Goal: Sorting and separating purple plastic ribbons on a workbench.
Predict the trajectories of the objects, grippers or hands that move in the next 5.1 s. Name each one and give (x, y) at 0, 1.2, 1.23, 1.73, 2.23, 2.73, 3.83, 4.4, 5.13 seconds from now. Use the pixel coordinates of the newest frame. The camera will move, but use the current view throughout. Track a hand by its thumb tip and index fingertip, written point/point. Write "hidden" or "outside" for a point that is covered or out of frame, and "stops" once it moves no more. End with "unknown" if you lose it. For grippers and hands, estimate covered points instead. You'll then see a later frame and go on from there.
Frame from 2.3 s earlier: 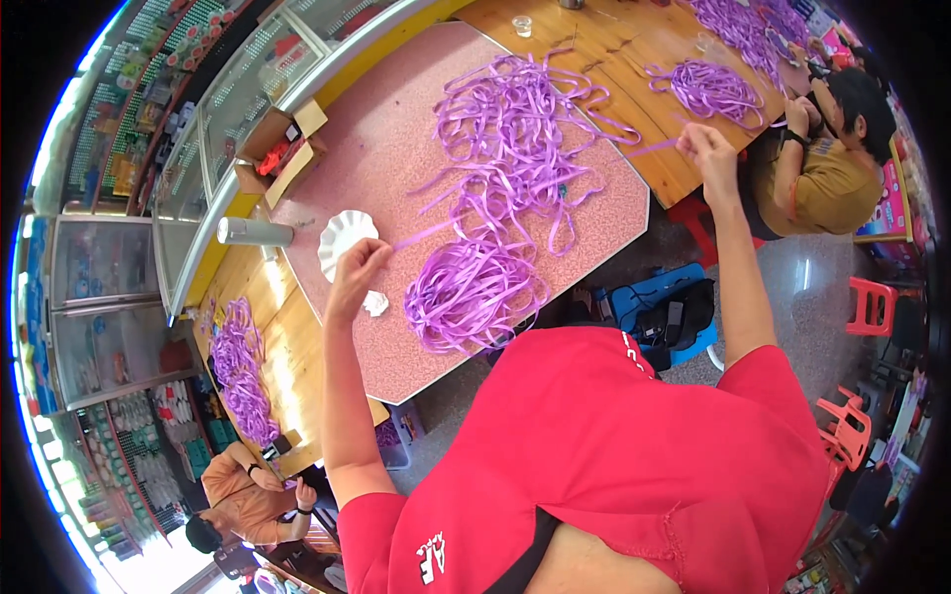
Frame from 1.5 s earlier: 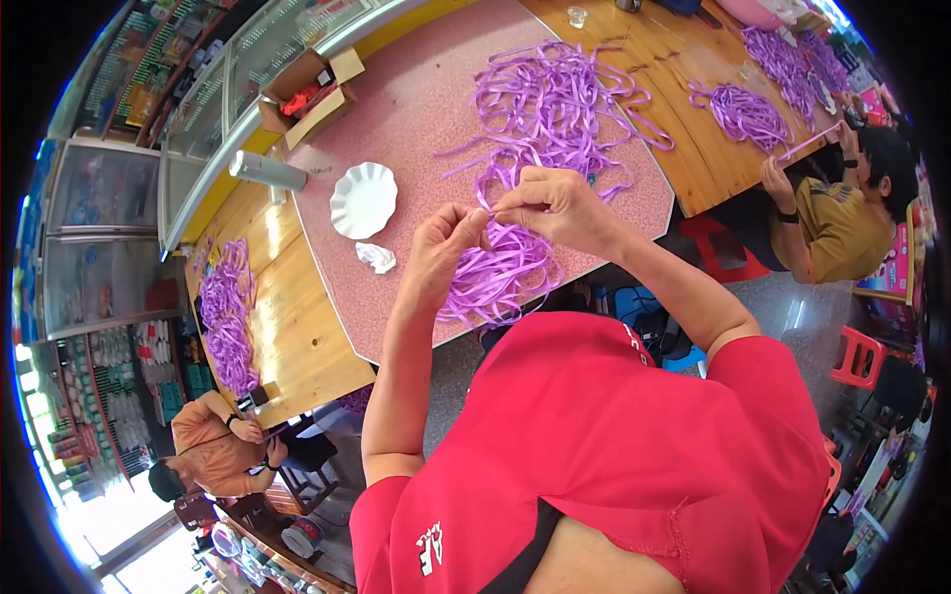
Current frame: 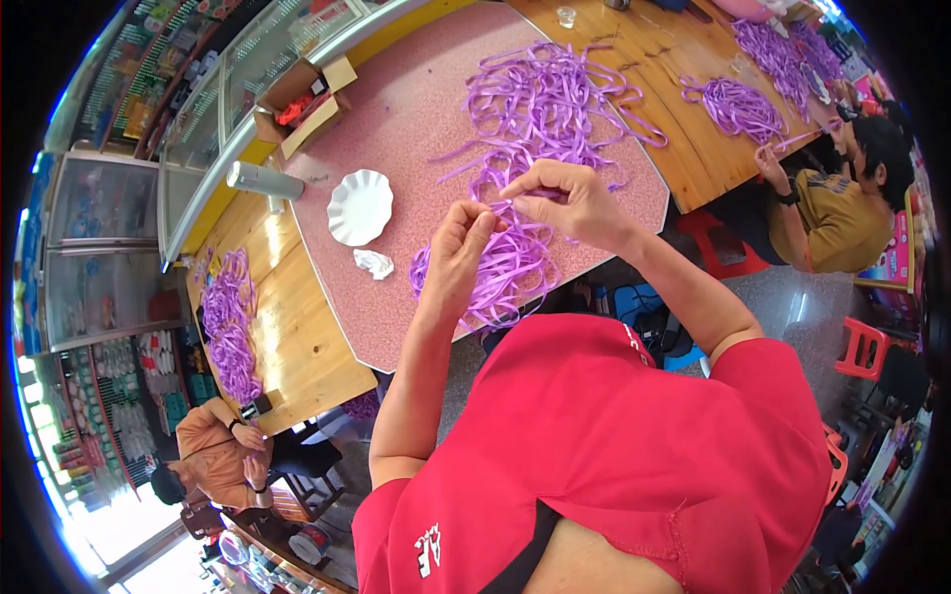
purple ribbon strand: (498, 206) (498, 212) (497, 213) (494, 230) (500, 223) (491, 214) (490, 210) (496, 213) (488, 205)
right hand: (519, 205)/(511, 196) (504, 212)/(501, 216) (505, 213)/(501, 216) (515, 232)/(510, 226) (513, 226)/(511, 216) (502, 217)/(503, 213) (503, 203)/(496, 210) (503, 211)/(497, 207) (500, 200)/(492, 204)

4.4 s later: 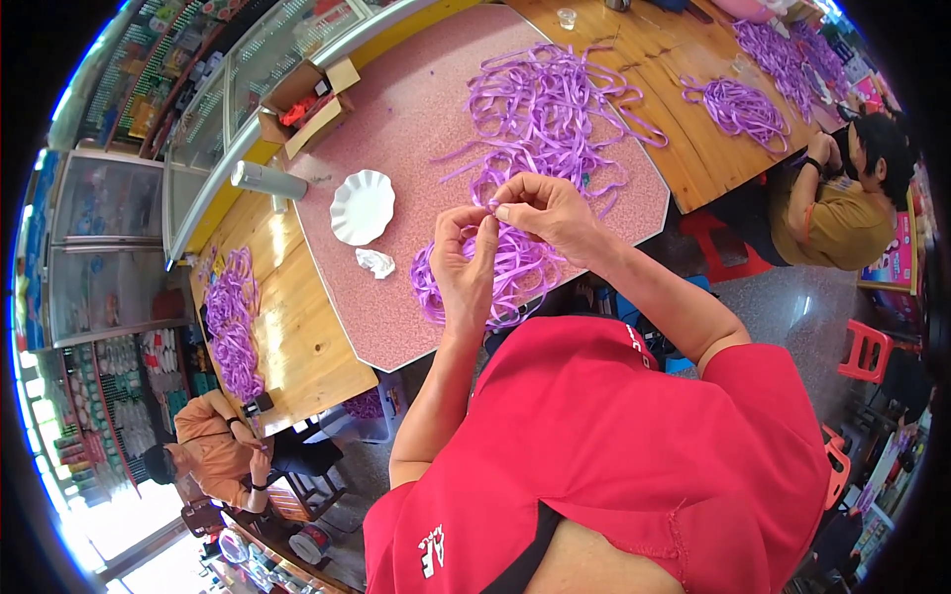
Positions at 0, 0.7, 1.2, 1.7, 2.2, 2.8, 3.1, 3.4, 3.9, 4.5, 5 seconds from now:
left hand: (489, 222)/(484, 220) (486, 212)/(480, 207) (482, 211)/(473, 204) (483, 217)/(471, 216) (481, 220)/(475, 220) (481, 215)/(473, 214) (482, 214)/(475, 199) (483, 213)/(480, 198) (483, 216)/(471, 208) (471, 215)/(465, 207) (482, 217)/(472, 212)
right hand: (500, 209)/(494, 205) (496, 198)/(489, 202) (493, 189)/(484, 198) (495, 191)/(484, 199) (492, 201)/(484, 204) (495, 198)/(487, 203) (495, 195)/(488, 203) (495, 192)/(491, 202) (496, 193)/(491, 204) (491, 205)/(486, 209) (493, 208)/(488, 209)

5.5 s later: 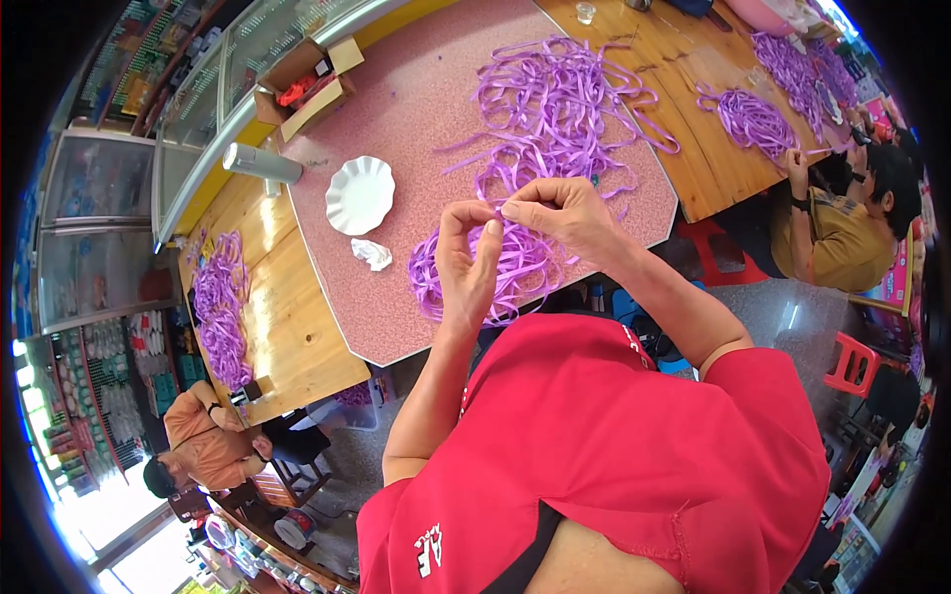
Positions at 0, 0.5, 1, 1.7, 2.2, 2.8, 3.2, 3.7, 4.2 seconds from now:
purple ribbon strand: (498, 212) (501, 217) (504, 217) (506, 219) (504, 218) (509, 220) (510, 226) stops
left hand: (497, 226)/(488, 218) (498, 228)/(489, 218) (497, 228)/(488, 225) (501, 227)/(494, 227) (500, 225)/(498, 227) (501, 224)/(500, 224) (505, 231)/(503, 229) (510, 233)/(505, 230) (503, 233)/(497, 232)
right hand: (510, 211)/(503, 212) (508, 216)/(507, 218) (520, 222)/(513, 215) (523, 221)/(515, 211) (523, 222)/(517, 213) (528, 222)/(520, 210) (529, 226)/(522, 216) (530, 232)/(524, 221) (524, 232)/(523, 227)

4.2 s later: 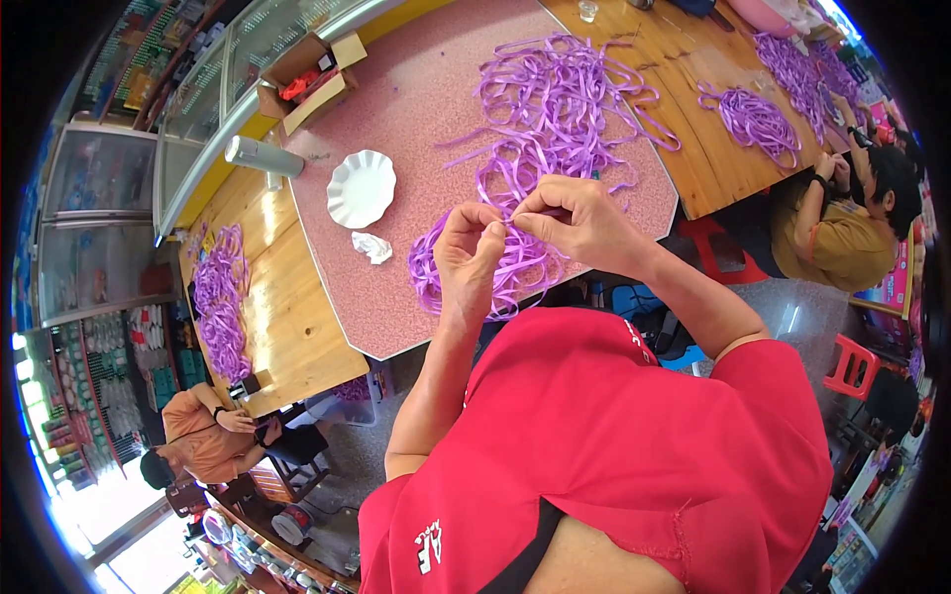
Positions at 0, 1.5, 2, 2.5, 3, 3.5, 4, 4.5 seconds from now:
purple ribbon strand: (508, 221) (507, 228) (508, 222) (478, 203) (488, 207) (528, 195) (520, 204) (490, 223)
left hand: (503, 223)/(497, 222) (493, 234)/(495, 221) (501, 227)/(498, 221) (381, 219)/(400, 227) (397, 235)/(389, 225) (513, 199)/(519, 185) (511, 217)/(507, 205) (354, 277)/(358, 280)
right hand: (524, 221)/(523, 217) (523, 231)/(526, 227) (523, 224)/(527, 222) (563, 199)/(553, 200) (566, 179)/(559, 186) (546, 194)/(521, 178) (534, 202)/(526, 197) (623, 186)/(621, 184)

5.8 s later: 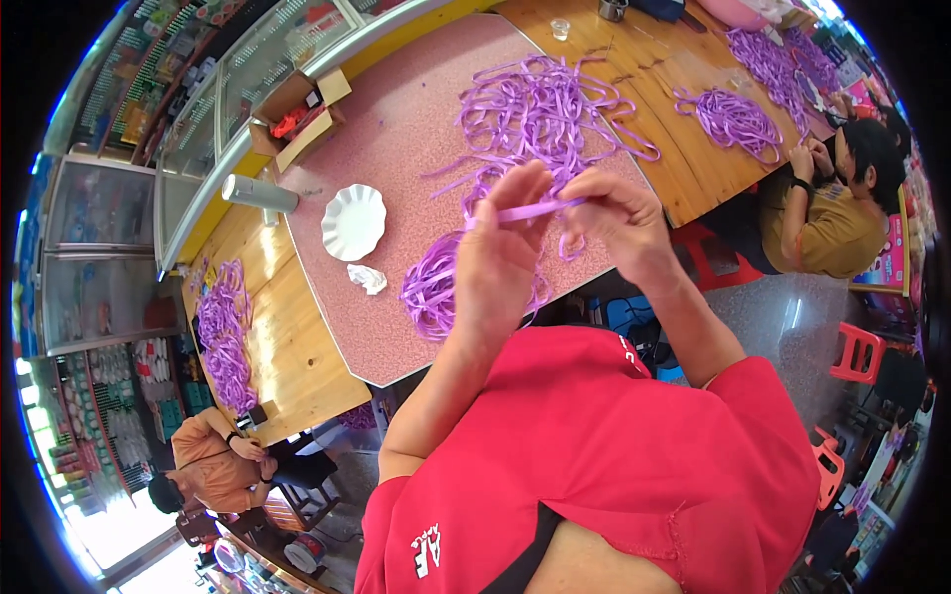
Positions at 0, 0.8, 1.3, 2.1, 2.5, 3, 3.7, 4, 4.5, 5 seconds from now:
purple ribbon strand: (535, 209) (536, 207) (498, 220) (501, 223) (498, 211) (508, 222) (504, 227) (505, 232) (510, 240) (501, 229)
left hand: (475, 202)/(517, 165) (345, 256)/(361, 232) (474, 224)/(495, 215) (509, 233)/(511, 226) (494, 234)/(497, 222) (501, 239)/(504, 221) (502, 240)/(503, 227) (503, 243)/(504, 232) (509, 248)/(505, 240) (501, 242)/(494, 231)
right hand: (581, 215)/(566, 197) (741, 164)/(736, 157) (560, 211)/(544, 200) (511, 221)/(499, 215) (519, 213)/(500, 195) (525, 221)/(510, 209) (521, 227)/(513, 218) (523, 235)/(517, 228) (526, 241)/(517, 236) (516, 232)/(506, 219)

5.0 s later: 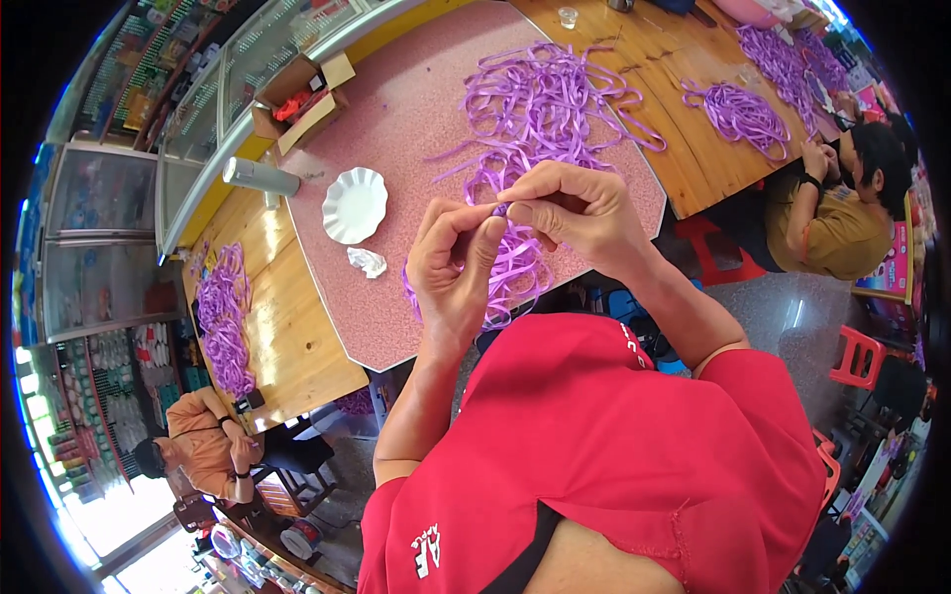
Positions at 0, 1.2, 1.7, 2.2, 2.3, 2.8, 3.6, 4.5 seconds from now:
left hand: (501, 223)/(494, 212) (487, 210)/(489, 203) (492, 221)/(492, 215) (495, 230)/(497, 226) (496, 227)/(498, 226) (489, 219)/(493, 213) (513, 235)/(510, 230) (498, 232)/(498, 230)
right hand: (517, 213)/(506, 200) (510, 211)/(498, 191) (513, 222)/(508, 203) (529, 220)/(513, 211) (529, 221)/(512, 213) (515, 216)/(509, 200) (531, 219)/(520, 209) (518, 223)/(516, 216)

